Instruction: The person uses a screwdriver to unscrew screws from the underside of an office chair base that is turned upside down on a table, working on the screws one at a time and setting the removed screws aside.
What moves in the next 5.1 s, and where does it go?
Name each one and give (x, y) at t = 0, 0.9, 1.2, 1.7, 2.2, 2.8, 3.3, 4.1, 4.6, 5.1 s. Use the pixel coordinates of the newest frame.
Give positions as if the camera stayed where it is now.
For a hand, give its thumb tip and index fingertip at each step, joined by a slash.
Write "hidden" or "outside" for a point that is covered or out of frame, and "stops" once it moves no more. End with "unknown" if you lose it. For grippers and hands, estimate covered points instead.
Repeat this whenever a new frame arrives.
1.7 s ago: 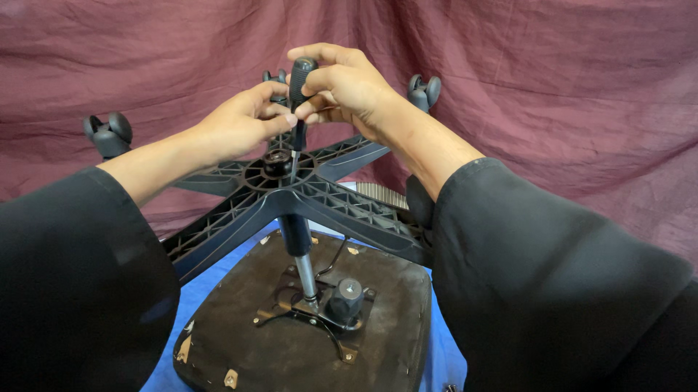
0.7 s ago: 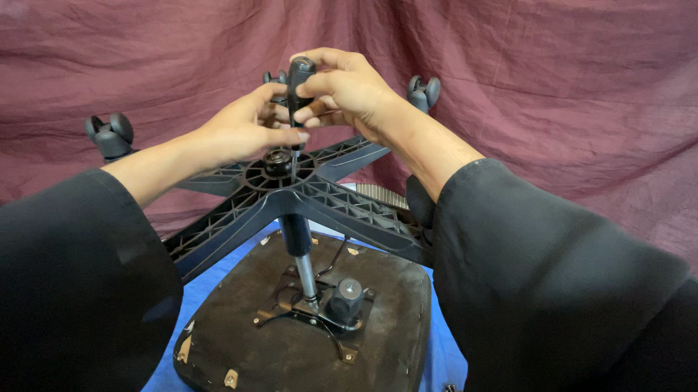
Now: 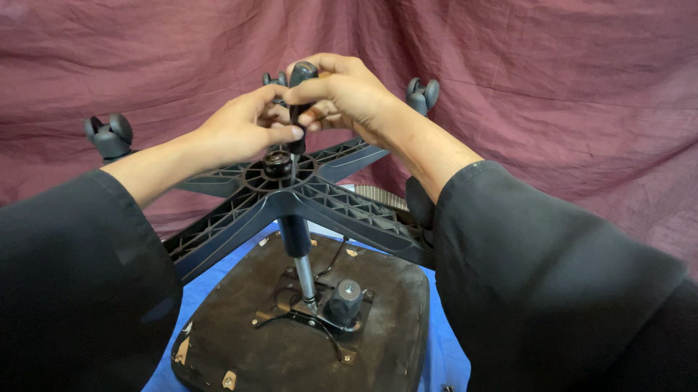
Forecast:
black-handled screwdriver: (298, 120) (300, 121) (298, 117) (301, 98) (363, 98) (385, 117) (392, 120) (394, 115) (399, 115) (408, 117)
black five-legged chair base with casters: (279, 181) (279, 181) (279, 181) (279, 183) (285, 183) (298, 184) (298, 187) (292, 183) stops
left hand: (299, 136)/(298, 105) (305, 138)/(301, 110) (306, 136)/(303, 100) (298, 104)/(296, 69) (349, 90)/(363, 78) (383, 116)/(401, 96) (403, 115)/(405, 114) (406, 117)/(408, 103) (401, 111)/(403, 104) (410, 118)/(397, 102)
right hand: (294, 92)/(290, 75) (294, 91)/(295, 76) (299, 88)/(293, 68) (294, 68)/(295, 42) (347, 22)/(348, 23) (372, 62)/(368, 43) (399, 24)/(363, 48) (399, 38)/(376, 56) (388, 50)/(382, 60) (445, 9)/(379, 31)

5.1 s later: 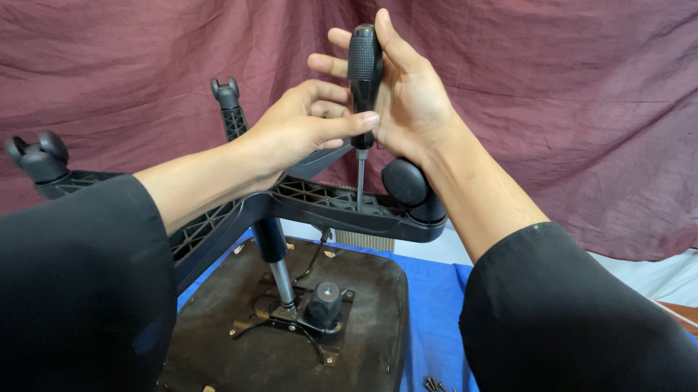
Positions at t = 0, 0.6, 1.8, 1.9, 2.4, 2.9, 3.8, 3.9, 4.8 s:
black-handled screwdriver: (363, 115) (345, 116) (342, 117) (346, 116) (348, 113) stops
left hand: (365, 117)/(353, 102) (360, 110)/(369, 109) (360, 116)/(360, 102) (355, 112)/(357, 94) (359, 115)/(361, 98) (351, 102)/(342, 93) (354, 102)/(355, 95) (358, 104)/(357, 96) (357, 108)/(360, 101)
right hand: (388, 12)/(329, 33) (349, 61)/(346, 23) (344, 52)/(326, 51) (350, 44)/(330, 54) (344, 50)/(328, 52) (349, 49)/(331, 49) (377, 38)/(339, 51) (371, 41)/(342, 53) (346, 55)/(332, 50)

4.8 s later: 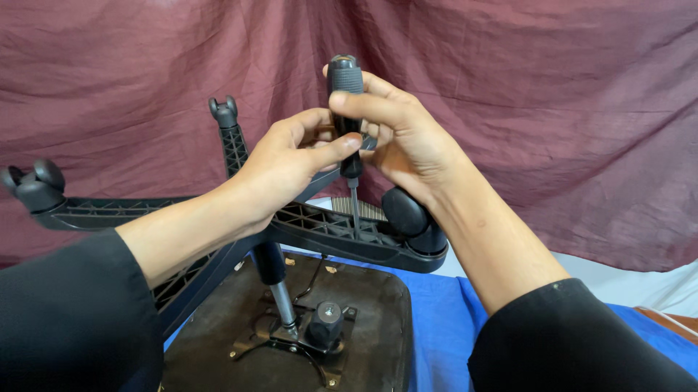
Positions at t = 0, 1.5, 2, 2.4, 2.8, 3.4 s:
left hand: (355, 140)/(358, 130) (345, 144)/(351, 129) (347, 146)/(352, 131) (344, 145)/(346, 131) (343, 148)/(345, 136) (345, 141)/(342, 128)
right hand: (343, 91)/(329, 83) (341, 105)/(329, 90) (343, 89)/(328, 98) (341, 95)/(331, 96) (340, 97)/(329, 87) (343, 60)/(308, 77)

